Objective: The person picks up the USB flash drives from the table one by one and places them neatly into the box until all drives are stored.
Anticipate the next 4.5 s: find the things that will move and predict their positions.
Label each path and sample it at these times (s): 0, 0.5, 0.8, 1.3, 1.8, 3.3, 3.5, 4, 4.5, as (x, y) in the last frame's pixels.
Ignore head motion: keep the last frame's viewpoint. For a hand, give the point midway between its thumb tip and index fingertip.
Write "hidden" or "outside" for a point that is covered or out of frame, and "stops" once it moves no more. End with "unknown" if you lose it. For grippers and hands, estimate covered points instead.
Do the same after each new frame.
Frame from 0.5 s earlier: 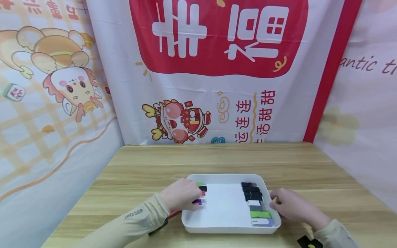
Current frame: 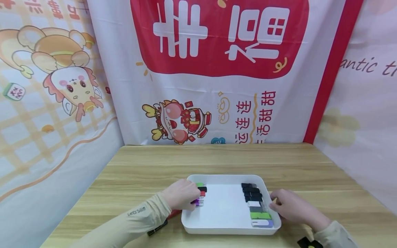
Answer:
left hand: (189, 203) (189, 203) (190, 203) (178, 196) (164, 202) (168, 213) stops

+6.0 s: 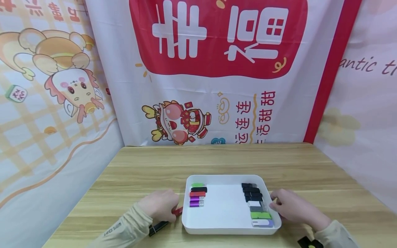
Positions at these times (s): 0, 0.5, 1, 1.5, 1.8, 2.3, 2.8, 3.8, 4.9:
red rounded USB flash drive: (177, 212) (177, 210) (176, 209) (176, 204) (175, 199) (178, 188) (184, 187) (197, 203) (198, 209)
left hand: (168, 216) (168, 214) (168, 213) (168, 210) (169, 205) (170, 193) (176, 191) (187, 206) (187, 208)

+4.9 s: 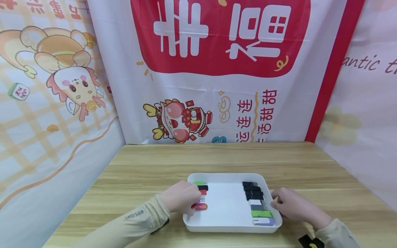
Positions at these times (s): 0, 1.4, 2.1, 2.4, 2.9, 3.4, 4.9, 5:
left hand: (188, 206) (188, 202) (160, 215) (157, 216) (157, 216) (156, 225) stops

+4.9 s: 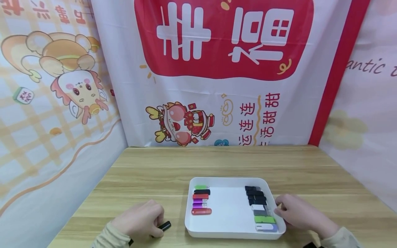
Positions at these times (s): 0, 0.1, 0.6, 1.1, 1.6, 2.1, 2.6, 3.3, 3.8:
black USB flash drive with silver band: (164, 227) (164, 227) (164, 226) (165, 223) (167, 220) (171, 212) (181, 200) (201, 207) (201, 215)
left hand: (156, 230) (156, 231) (153, 230) (155, 227) (159, 223) (164, 215) (175, 203) (193, 209) (192, 214)

